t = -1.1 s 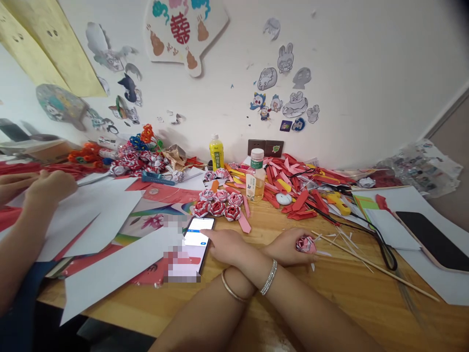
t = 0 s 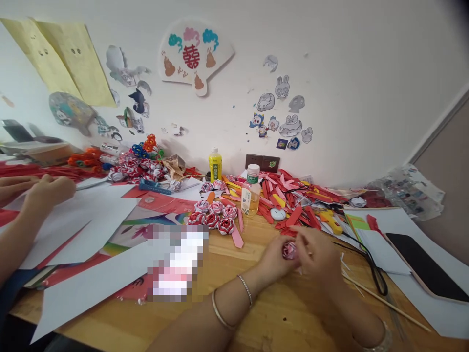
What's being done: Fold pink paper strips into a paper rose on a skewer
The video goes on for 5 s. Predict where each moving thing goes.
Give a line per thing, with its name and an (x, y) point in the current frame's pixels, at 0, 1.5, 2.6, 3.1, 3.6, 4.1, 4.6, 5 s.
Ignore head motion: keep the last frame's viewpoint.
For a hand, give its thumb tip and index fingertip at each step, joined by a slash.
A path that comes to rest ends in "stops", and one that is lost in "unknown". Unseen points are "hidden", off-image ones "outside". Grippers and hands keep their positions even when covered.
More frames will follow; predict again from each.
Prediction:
pink and white paper rose: (289, 251) (285, 247) (283, 246) (284, 248) (286, 249) (283, 244) stops
left hand: (298, 260)/(296, 239) (294, 260)/(293, 241) (292, 255)/(288, 230) (287, 256)/(290, 236) (290, 256)/(291, 236) (291, 253)/(289, 236) (292, 252)/(288, 235) (289, 250)/(285, 233)
right hand: (293, 239)/(286, 231) (293, 241)/(294, 239) (292, 240)/(289, 237) (291, 238)/(288, 240) (292, 238)/(287, 238) (291, 238)/(287, 231) stops

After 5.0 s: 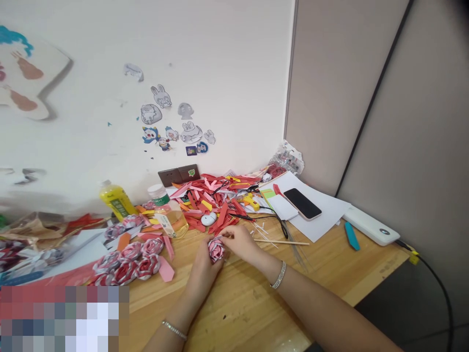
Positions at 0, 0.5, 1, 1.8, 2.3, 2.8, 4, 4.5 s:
right hand: (221, 238)/(215, 238) (217, 239)/(211, 239) (217, 245)/(208, 238) (218, 239)/(212, 237) (212, 246)/(206, 245) (217, 241)/(217, 243) (219, 243)/(220, 238) (223, 243)/(222, 240)

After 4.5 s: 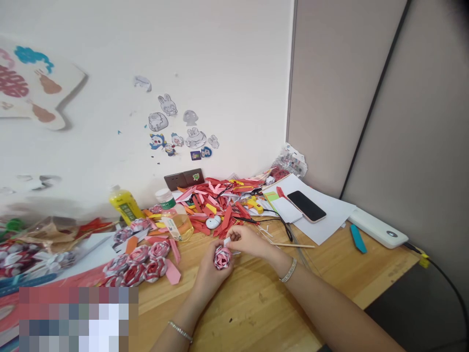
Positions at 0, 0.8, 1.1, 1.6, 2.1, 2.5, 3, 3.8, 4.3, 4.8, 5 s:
left hand: (230, 259)/(227, 245) (229, 256)/(224, 243) (226, 257)/(223, 241) (224, 254)/(221, 239) (223, 254)/(220, 245) (226, 254)/(214, 233) (224, 254)/(220, 240) (227, 252)/(222, 239) (229, 255)/(225, 239) (229, 257)/(225, 243) (228, 258)/(227, 244)
right hand: (228, 245)/(227, 243) (228, 246)/(224, 245) (226, 244)/(222, 244) (224, 245)/(214, 242) (225, 246)/(215, 245) (224, 247)/(213, 242) (223, 246)/(213, 243) (222, 243)/(224, 243) (224, 245)/(226, 242) (226, 245)/(227, 245) (227, 245)/(228, 247)

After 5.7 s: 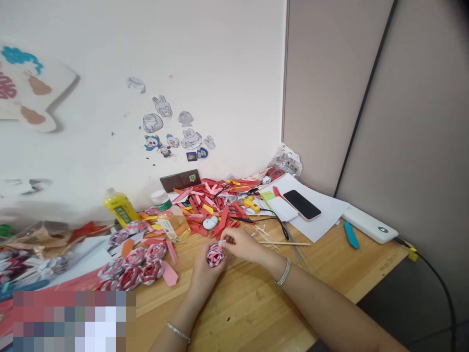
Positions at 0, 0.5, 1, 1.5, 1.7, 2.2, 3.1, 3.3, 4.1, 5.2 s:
pink and white paper rose: (215, 255) (215, 255) (217, 256) (216, 255) (219, 256) (215, 253) (211, 254) (211, 255) (204, 251) (208, 254)
left hand: (225, 255)/(221, 244) (225, 255)/(221, 244) (226, 256)/(222, 244) (226, 254)/(222, 244) (226, 257)/(223, 245) (224, 252)/(219, 242) (220, 255)/(216, 242) (222, 253)/(217, 242) (215, 244)/(216, 245) (221, 249)/(218, 248)
right hand: (222, 245)/(223, 246) (222, 248)/(222, 245) (224, 248)/(222, 246) (225, 248)/(222, 246) (226, 249)/(223, 247) (219, 246)/(218, 246) (221, 248)/(209, 248) (223, 246)/(211, 246) (212, 260)/(210, 250) (213, 253)/(213, 249)

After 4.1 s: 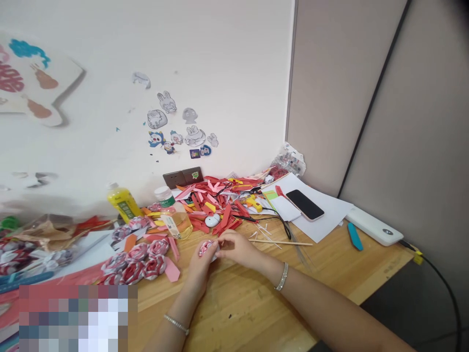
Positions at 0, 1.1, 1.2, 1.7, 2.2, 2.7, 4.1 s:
long wooden skewer: (283, 242) (283, 242) (283, 242) (283, 242) (283, 242) (283, 242) (261, 242)
left hand: (217, 242)/(217, 242) (223, 247)/(220, 246) (224, 247)/(220, 245) (226, 257)/(218, 241) (227, 252)/(220, 242) (226, 250)/(213, 239) (223, 249)/(215, 237)
right hand: (213, 257)/(211, 247) (215, 251)/(214, 246) (215, 251)/(214, 246) (215, 250)/(215, 244) (218, 250)/(217, 245) (218, 243)/(217, 241) (224, 238)/(223, 239)

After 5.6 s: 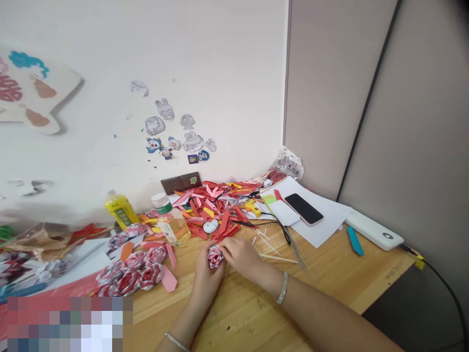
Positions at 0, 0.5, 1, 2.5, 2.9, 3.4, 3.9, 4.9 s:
long wooden skewer: (260, 255) (262, 255) (260, 247) (259, 246) (260, 245) (264, 243) (261, 250) (259, 246)

